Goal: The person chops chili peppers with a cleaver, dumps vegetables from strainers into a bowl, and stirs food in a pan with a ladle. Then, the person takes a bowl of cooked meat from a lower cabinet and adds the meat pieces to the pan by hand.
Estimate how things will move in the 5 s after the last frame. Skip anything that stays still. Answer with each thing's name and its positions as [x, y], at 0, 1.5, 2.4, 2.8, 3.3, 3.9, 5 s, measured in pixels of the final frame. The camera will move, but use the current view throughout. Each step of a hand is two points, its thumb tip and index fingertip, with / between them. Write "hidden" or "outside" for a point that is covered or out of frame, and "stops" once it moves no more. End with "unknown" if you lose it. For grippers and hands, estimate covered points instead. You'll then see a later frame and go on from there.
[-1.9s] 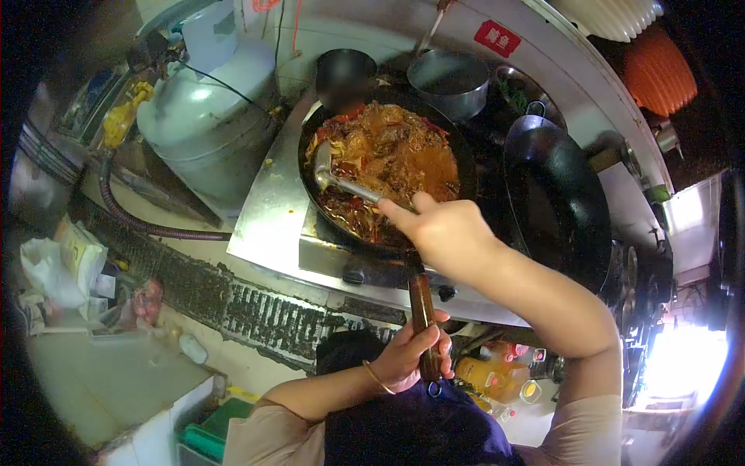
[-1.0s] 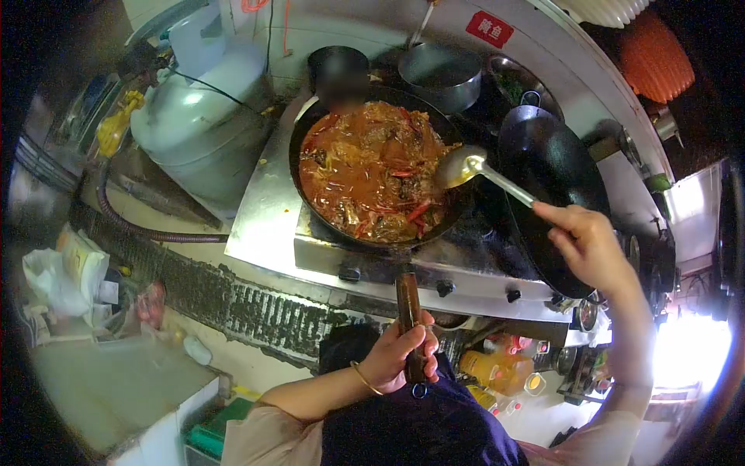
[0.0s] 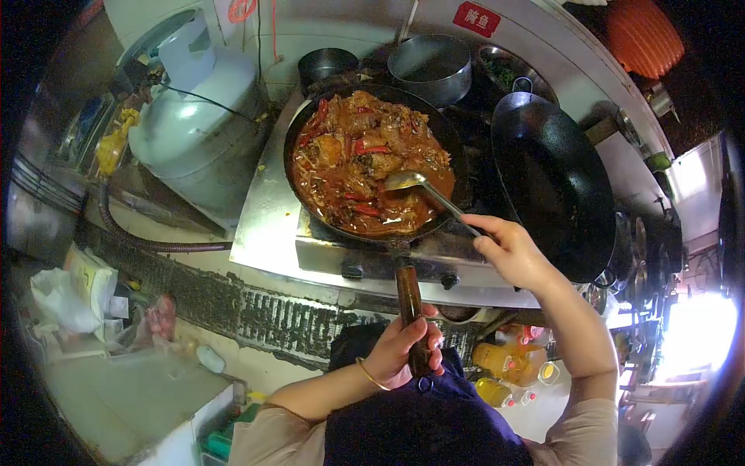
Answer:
black frying pan with wooden handle: [375, 167] [376, 172] [381, 173] [383, 171] [386, 171] [388, 173] [417, 170]
all-metal ladle: [431, 192] [399, 209] [419, 222] [443, 204] [436, 187] [448, 200] [444, 253]
left hand: [417, 322]/[435, 310] [401, 326]/[422, 315] [402, 360]/[422, 319] [410, 371]/[428, 335] [414, 370]/[433, 337] [370, 336]/[389, 324] [422, 127]/[421, 128]
right hand: [479, 241]/[468, 220] [456, 244]/[440, 228] [484, 272]/[462, 251] [493, 245]/[479, 229] [473, 233]/[463, 213] [486, 258]/[476, 234] [471, 317]/[472, 290]

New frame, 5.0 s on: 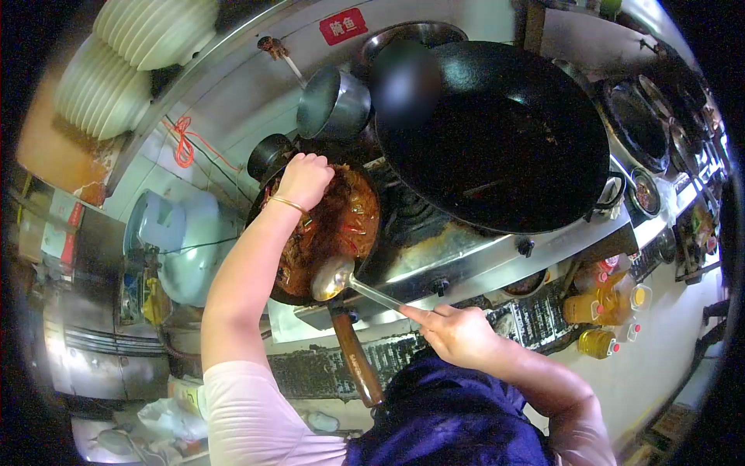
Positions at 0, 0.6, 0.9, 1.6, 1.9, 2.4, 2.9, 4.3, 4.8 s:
all-metal ladle: [363, 289] [372, 286] [578, 184] [667, 194] [654, 179] [652, 221] [643, 200] [652, 200] hidden
long ladle with red-brown wooden handle: hidden hidden [612, 167] [612, 167] [612, 167] [612, 167] [612, 167] [639, 223] [679, 268]
portion of fried chopped chilies: hidden hidden [644, 195] [644, 195] [644, 195] [644, 195] [644, 195] [659, 195] [693, 218]
left hand: [321, 180]/[322, 181] [317, 175]/[318, 174] [252, 163]/[250, 159] [546, 352]/[550, 355] [550, 350]/[557, 354] [569, 297]/[563, 293] [572, 289]/[575, 286] [559, 283]/[563, 285] [595, 281]/[601, 283]
right hand: [429, 331]/[410, 308] [434, 331]/[416, 304] [576, 272]/[566, 227] [659, 219]/[657, 213] [648, 207]/[644, 203] [651, 248]/[646, 243] [636, 217]/[633, 214] [640, 222]/[640, 223] [685, 291]/[684, 287]

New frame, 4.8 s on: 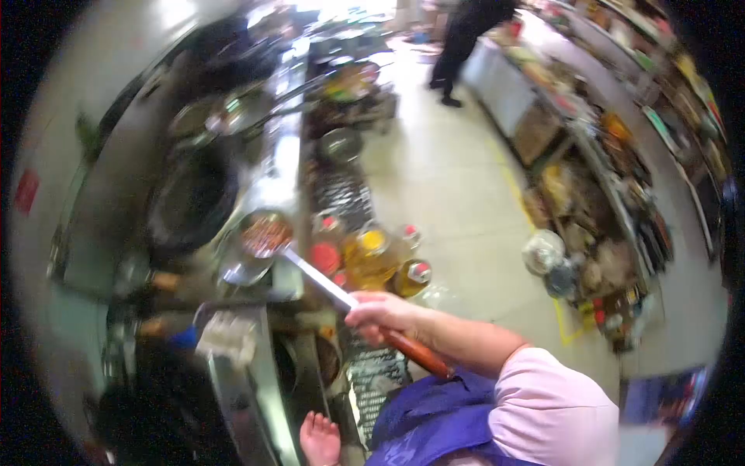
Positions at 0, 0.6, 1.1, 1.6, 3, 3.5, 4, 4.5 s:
long ladle with red-brown wooden handle: [326, 285] [584, 176] [616, 123] [594, 74] [579, 71] [575, 69] [577, 70] [582, 67]
portion of fried chopped chilies: [265, 235] [565, 127] [606, 101] [589, 64] [574, 69] hidden hidden hidden
left hand: [308, 420]/[311, 417] [433, 258]/[438, 260] [488, 157]/[492, 159] [479, 116]/[479, 120] [501, 89]/[500, 94] stops
right hand: [353, 317]/[348, 309] [603, 192]/[592, 189] [619, 128]/[618, 129] [594, 78]/[594, 79] [585, 82]/[584, 78] [583, 79]/[581, 76] [581, 78]/[580, 76] [586, 81]/[586, 77]

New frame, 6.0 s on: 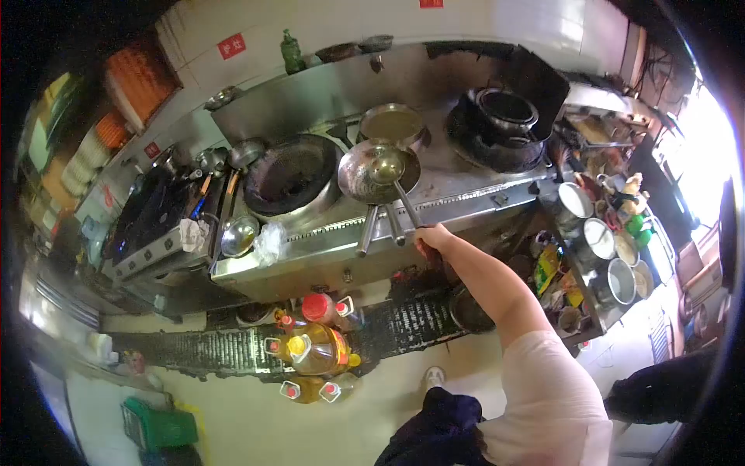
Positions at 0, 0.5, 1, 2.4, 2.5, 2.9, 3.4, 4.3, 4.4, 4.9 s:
left hand: [325, 433]/[330, 440] [356, 381]/[358, 390] [438, 344]/[431, 350] [641, 459]/[647, 453] unknown
right hand: [415, 237]/[415, 240] [469, 240]/[462, 246] unknown

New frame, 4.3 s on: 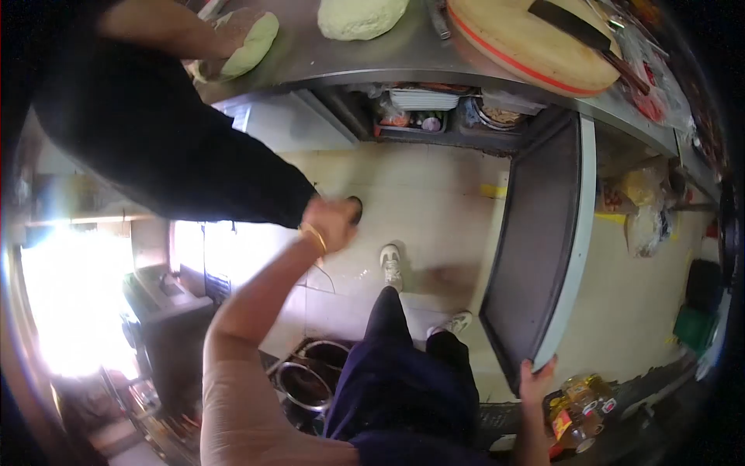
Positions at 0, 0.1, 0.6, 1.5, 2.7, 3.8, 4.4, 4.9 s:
steel fridge door with label: [541, 245] [544, 244] [492, 233] [420, 119] [369, 119] stops
plain steel fridge door: [291, 122] [291, 122] [279, 123] [267, 138] [256, 199] [256, 199] [256, 199] [252, 231]
steel bowl of cooked meat: hidden hidden hidden hidden hidden [316, 146] [349, 205] [364, 317]
steel bowl with green vegetables: hidden hidden hidden hidden [297, 117] [301, 117] [287, 129] hidden
left hand: [354, 230]/[355, 209] [321, 161]/[323, 142] [311, 125]/[317, 114] [288, 142]/[293, 137] [319, 183]/[313, 177] [314, 155]/[311, 154] [342, 230]/[339, 226] [393, 350]/[384, 349]
right hand: [527, 363]/[548, 350] [538, 363]/[556, 352] [401, 314]/[442, 306] [374, 130]/[375, 128] [311, 111]/[313, 116] [323, 99]/[320, 101] [296, 140]/[294, 137] [298, 236]/[294, 219]

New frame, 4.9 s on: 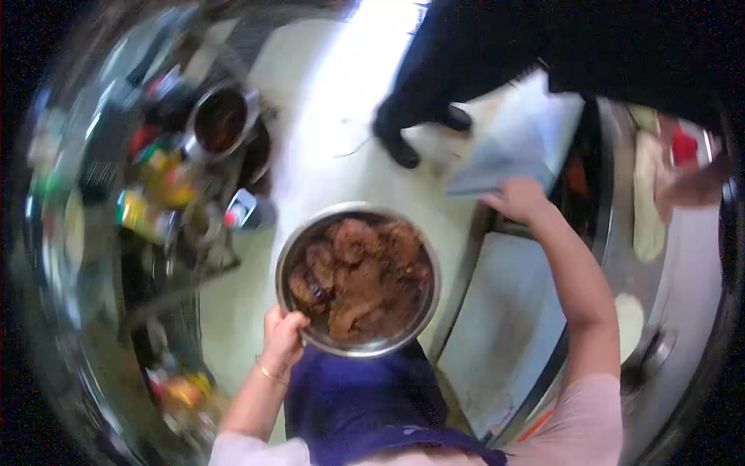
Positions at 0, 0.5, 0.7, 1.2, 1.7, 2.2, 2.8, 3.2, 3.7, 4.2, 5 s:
steel bowl of cooked meat: [357, 280] [106, 448] hidden hidden outside outside outside outside outside stops
brown piece of cooked meat: hidden [82, 419] hidden hidden outside hidden hidden hidden hidden hidden hidden
left hand: [306, 323]/[307, 307] outside unknown

